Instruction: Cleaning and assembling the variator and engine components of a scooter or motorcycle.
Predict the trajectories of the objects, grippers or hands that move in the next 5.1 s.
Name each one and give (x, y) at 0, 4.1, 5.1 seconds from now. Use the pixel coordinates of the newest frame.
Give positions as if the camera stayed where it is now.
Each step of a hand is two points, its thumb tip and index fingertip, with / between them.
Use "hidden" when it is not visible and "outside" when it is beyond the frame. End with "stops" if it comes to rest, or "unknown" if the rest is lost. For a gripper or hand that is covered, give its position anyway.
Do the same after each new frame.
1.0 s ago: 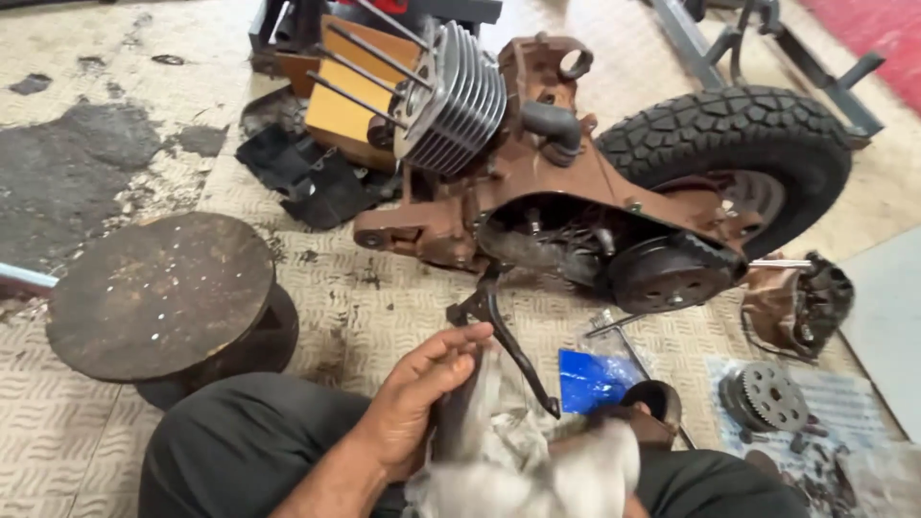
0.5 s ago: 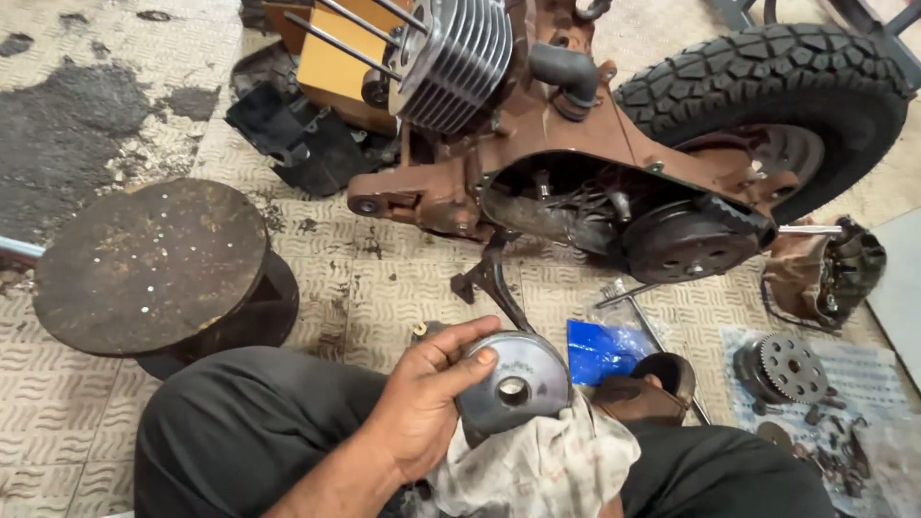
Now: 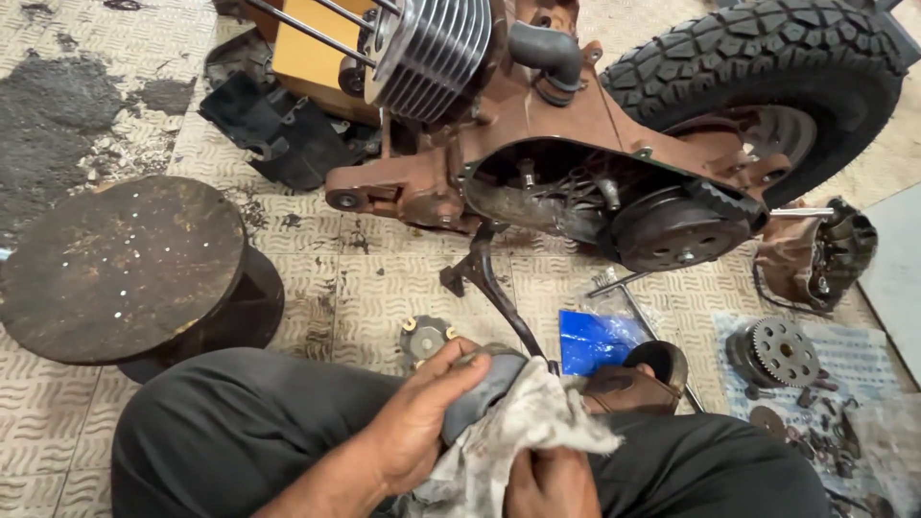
round metal variator pulley: (482, 396) hidden (705, 216)
yellow grease bucket with red plastic liner: hidden (663, 39) (810, 65)

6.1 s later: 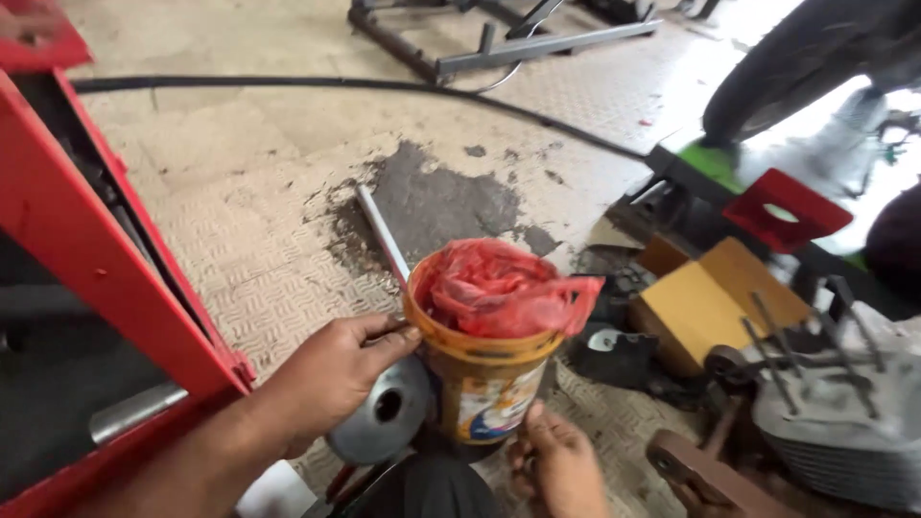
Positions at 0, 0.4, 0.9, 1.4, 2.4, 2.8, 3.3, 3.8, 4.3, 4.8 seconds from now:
round metal variator pulley: (383, 409) (414, 444) (474, 490) (465, 491) outside outside outside outside outside outside
yellow grease bucket with red plastic liner: (489, 342) (474, 325) (502, 316) stops
left hand: (416, 339)/(423, 347) (429, 381)/(435, 389) (458, 465)/(465, 454) (448, 435)/(464, 428) (674, 517)/outside outside outside outside outside outside
right hand: (536, 394)/(521, 417) (581, 362)/(567, 362) (546, 378)/(533, 331) (562, 386)/(555, 350) unknown

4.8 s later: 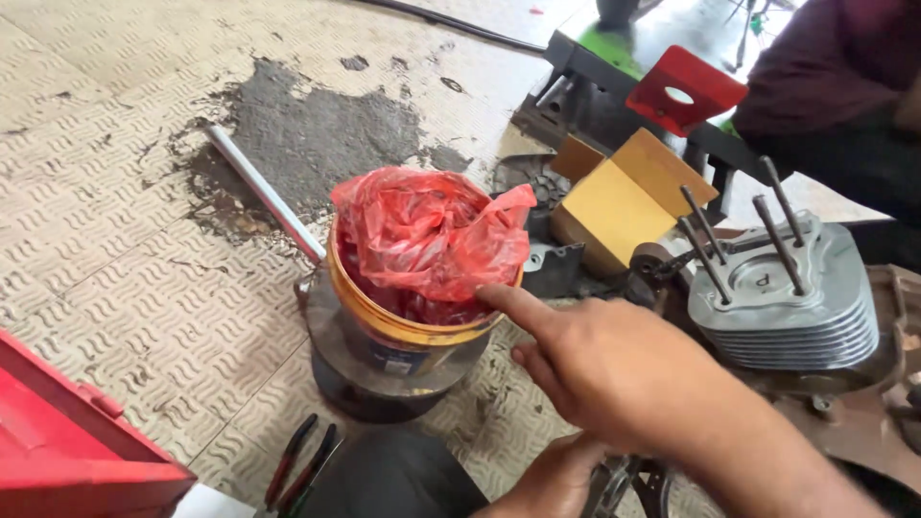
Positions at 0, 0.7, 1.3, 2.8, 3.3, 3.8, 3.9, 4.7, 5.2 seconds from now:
round metal variator pulley: (612, 486) (596, 426) (627, 473) (566, 458) (612, 493) (624, 512) (623, 508) (587, 489) (592, 492)
left hand: (629, 476)/(640, 419) (559, 376)/(633, 397) (602, 421)/(649, 410) (563, 393)/(598, 406) (588, 395)/(650, 472) (624, 426)/(661, 494) (622, 426)/(656, 492) (570, 414)/(605, 492) (572, 428)/(613, 418)
right hand: (519, 359)/(492, 278) outside/(624, 449) outside/(589, 502) (529, 342)/(510, 307) outside outside outside outside/(642, 488) (471, 355)/(449, 299)

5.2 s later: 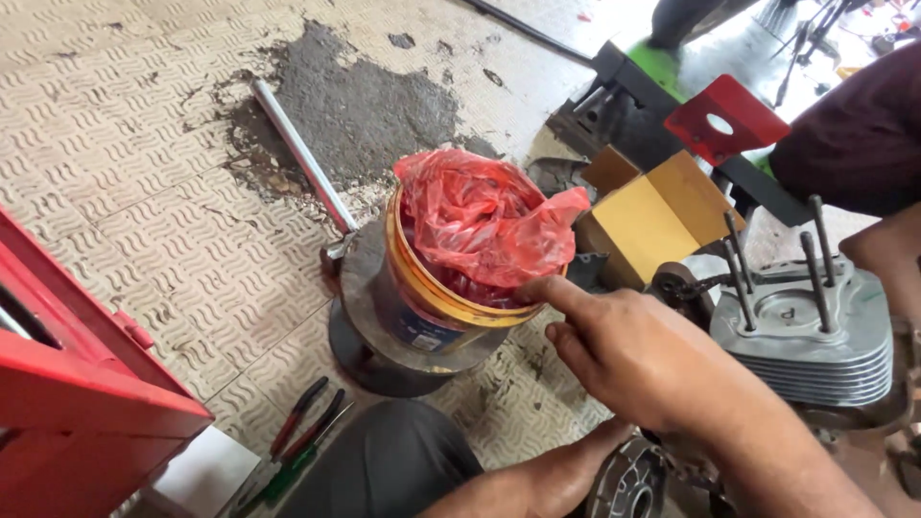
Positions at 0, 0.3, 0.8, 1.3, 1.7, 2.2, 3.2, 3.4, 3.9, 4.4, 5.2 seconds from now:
round metal variator pulley: (630, 483) (626, 463) (650, 477) (661, 508) (657, 500) (623, 484) (612, 486) (623, 465) outside outside hidden
left hand: (625, 420)/(648, 417) (617, 396)/(662, 427) (625, 376)/(703, 466) (655, 417)/(692, 507) (657, 422)/(678, 505) (631, 413)/(665, 451) (611, 430)/(641, 432) (595, 393)/(656, 449) (672, 427)/(730, 486) (681, 440)/(728, 507) outside/(671, 493)
right hand: (552, 334)/(530, 277) (580, 327)/(574, 291) outside outside outside unknown

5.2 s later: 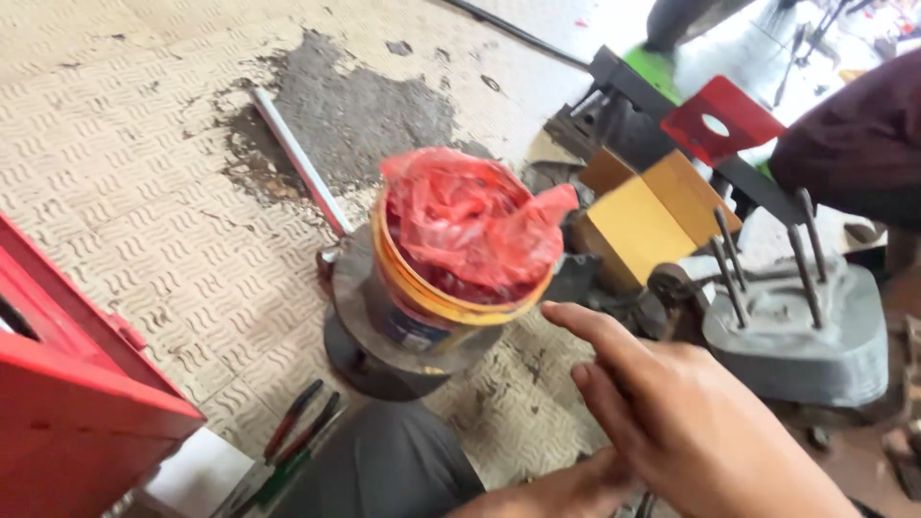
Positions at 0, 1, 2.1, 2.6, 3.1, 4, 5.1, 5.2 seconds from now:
round metal variator pulley: hidden (614, 454) (645, 463) (624, 449) (615, 417) (634, 466) (653, 486) (658, 490)
left hand: (654, 514)/(675, 467) (614, 395)/(670, 441) (656, 386)/(694, 445) (647, 393)/(660, 434) (616, 345)/(641, 394) (630, 402)/(658, 431) (638, 421)/(675, 440) (644, 426)/(683, 444)
right hand: (581, 389)/(562, 307) (681, 433)/(669, 382) outside/(633, 511) outside outside outside outside outside

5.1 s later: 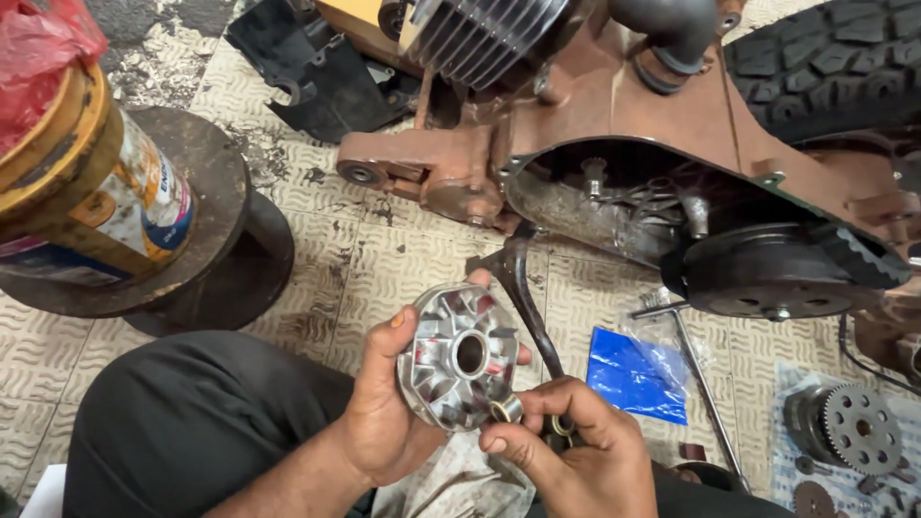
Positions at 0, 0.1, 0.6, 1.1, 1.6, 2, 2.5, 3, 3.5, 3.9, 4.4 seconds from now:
round metal variator pulley: (460, 357) (464, 359) (465, 365) (474, 371) (447, 348) (447, 346) (457, 349) (464, 355) (477, 371) (473, 367) (479, 385)
handful of roller weights: (561, 426) (558, 428) (562, 425) (567, 422) (576, 436) (584, 445) (574, 442) (601, 421) (576, 435) (589, 421) (606, 404)
small roller weight: (505, 410) (501, 406) (493, 412) (488, 421) (455, 397) (453, 393) (459, 396) (471, 399) (488, 413) (486, 410) (479, 426)
small roller weight: hidden hidden hidden hidden (572, 408) (569, 380) (547, 401) (556, 379) (523, 388) (510, 388) (506, 413)
left hand: (394, 305)/(486, 282) (399, 307)/(492, 282) (400, 320)/(500, 287) (414, 318)/(512, 294) (381, 295)/(492, 273) (374, 289)/(487, 267) (386, 289)/(492, 273) (403, 294)/(502, 290) (425, 310)/(512, 310) (421, 302)/(513, 314) (442, 312)/(512, 336)
right hand: (490, 437)/(521, 419) (486, 436)/(515, 418) (513, 412)/(511, 412) (513, 408)/(520, 408) (605, 406)/(563, 376) (597, 366)/(554, 342) (574, 385)/(537, 380) (567, 397)/(561, 360) (533, 410)/(532, 392) (544, 414)/(532, 386) (618, 384)/(585, 354)

